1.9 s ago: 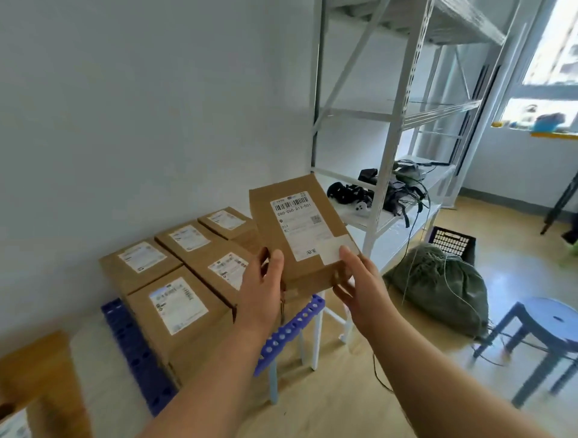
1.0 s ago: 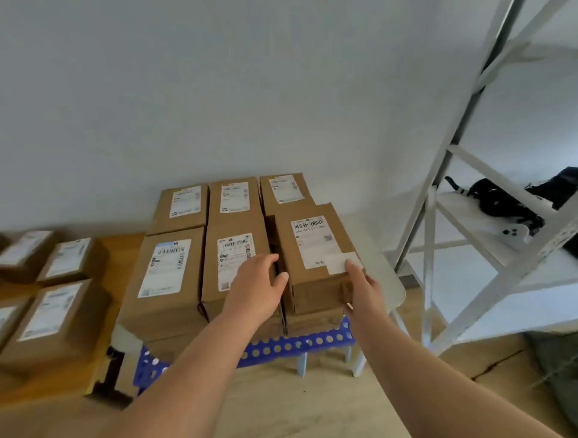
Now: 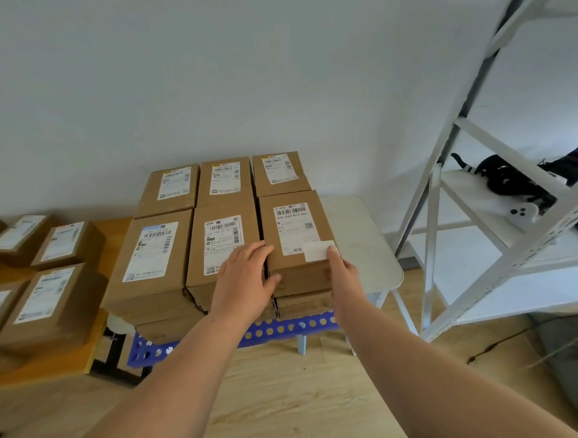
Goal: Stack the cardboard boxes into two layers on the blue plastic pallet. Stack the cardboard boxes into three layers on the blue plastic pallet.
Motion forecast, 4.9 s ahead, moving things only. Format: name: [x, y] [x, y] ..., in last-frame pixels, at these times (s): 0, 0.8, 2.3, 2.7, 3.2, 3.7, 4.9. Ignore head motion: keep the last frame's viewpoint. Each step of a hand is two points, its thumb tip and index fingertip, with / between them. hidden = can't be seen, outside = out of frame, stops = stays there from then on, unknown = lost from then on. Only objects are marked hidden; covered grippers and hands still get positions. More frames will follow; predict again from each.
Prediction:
left hand: [280, 269]/[271, 238] [284, 269]/[276, 240] outside outside outside outside outside
right hand: [331, 248]/[333, 261] [338, 243]/[330, 267] outside outside outside outside outside

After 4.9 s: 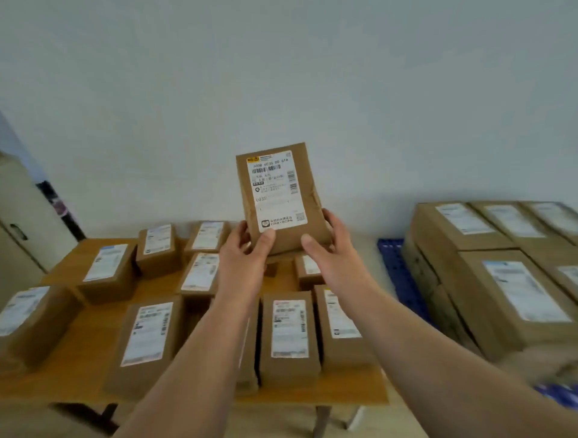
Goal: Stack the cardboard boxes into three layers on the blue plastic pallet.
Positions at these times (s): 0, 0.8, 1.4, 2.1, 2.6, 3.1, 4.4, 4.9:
dented cardboard box with yellow-marked label: [280, 199] [489, 190] [475, 209] stops
left hand: [272, 225]/[250, 213] [499, 197]/[480, 193] [487, 207]/[468, 205] [484, 203]/[469, 204] [482, 204]/[468, 206] [482, 205]/[465, 207] [495, 212]/[471, 207] [495, 211]/[471, 206]
right hand: [301, 233]/[321, 206] [548, 195]/[547, 191] [530, 204]/[526, 202] [538, 201]/[524, 205] [548, 204]/[526, 214] [548, 204]/[528, 213] stops

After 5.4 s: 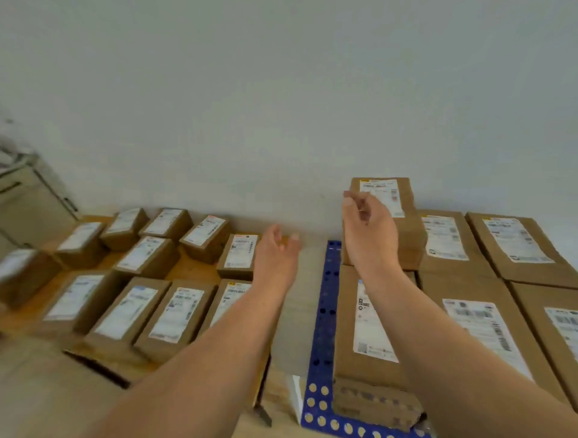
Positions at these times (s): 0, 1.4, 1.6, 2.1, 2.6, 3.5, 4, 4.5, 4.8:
cardboard box with yellow-marked label: [23, 275] [23, 275] [19, 275] [29, 279] [97, 216] [455, 182] [487, 194] [461, 218] [464, 221]
left hand: [295, 231]/[275, 218] outside outside outside [14, 236]/[22, 217] [384, 204]/[389, 171] [468, 203]/[461, 186] [452, 217]/[442, 202] [452, 222]/[442, 206]
right hand: [350, 198]/[346, 189] outside outside/[9, 260] outside/[8, 264] [23, 251]/[57, 223] [470, 217]/[519, 195] [533, 206]/[551, 196] [503, 223]/[515, 218] [502, 227]/[514, 221]

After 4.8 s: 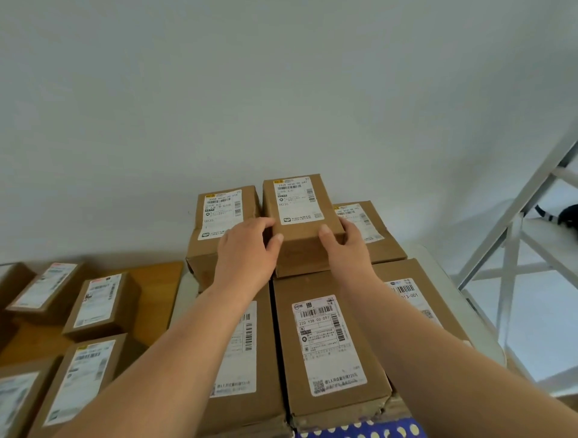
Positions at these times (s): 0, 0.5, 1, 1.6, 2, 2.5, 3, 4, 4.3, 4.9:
left hand: [280, 230]/[273, 213] [283, 231]/[276, 212] [284, 233]/[276, 211] [269, 226]/[254, 201] [120, 254]/[94, 229] outside outside outside outside outside
right hand: [325, 223]/[339, 213] [324, 220]/[340, 211] [324, 220]/[341, 213] [304, 202]/[320, 180] [130, 245]/[133, 220] outside outside outside outside outside

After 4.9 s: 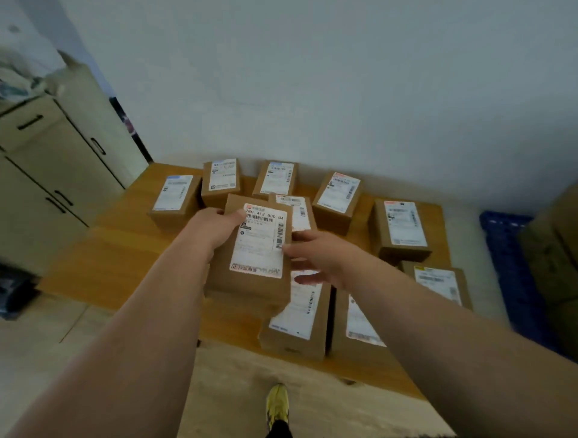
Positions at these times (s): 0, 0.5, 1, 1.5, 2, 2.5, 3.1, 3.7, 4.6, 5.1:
cardboard box with red-marked label: [253, 253] [561, 215] outside outside outside outside outside outside stops
cardboard box with yellow-marked label: [438, 287] [438, 287] [438, 287] [438, 287] [438, 287] [438, 287] [438, 287] [438, 287] [438, 287] [438, 313]
left hand: [245, 207]/[238, 215] [532, 171]/[480, 162] outside outside outside outside outside outside outside [458, 345]/[419, 316]
right hand: [282, 252]/[281, 240] outside outside outside outside outside outside outside outside [508, 343]/[500, 321]

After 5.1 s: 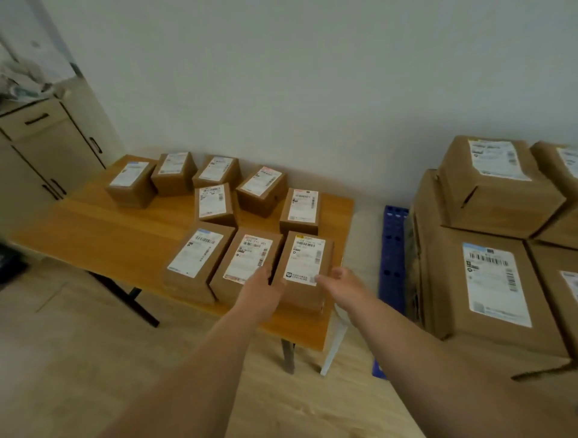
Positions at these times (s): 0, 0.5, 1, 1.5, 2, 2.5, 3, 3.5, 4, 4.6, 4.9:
cardboard box with yellow-marked label: [303, 269] [311, 274] [456, 186] [530, 257] [512, 264] [498, 261] [490, 259] [486, 257] [492, 259] stops
left hand: [284, 276]/[270, 261] [300, 272]/[288, 262] [437, 197]/[411, 179] [568, 290]/[519, 251] [547, 278]/[506, 248] [544, 275]/[502, 247] [546, 276]/[502, 249] [540, 269]/[494, 243] [387, 250]/[351, 228] [222, 268]/[213, 258] [235, 271]/[225, 264]
right hand: [317, 275]/[330, 267] [326, 276]/[333, 274] [510, 209]/[543, 189] outside outside outside outside outside [527, 253]/[490, 213] [255, 264]/[274, 255] [258, 271]/[282, 272]

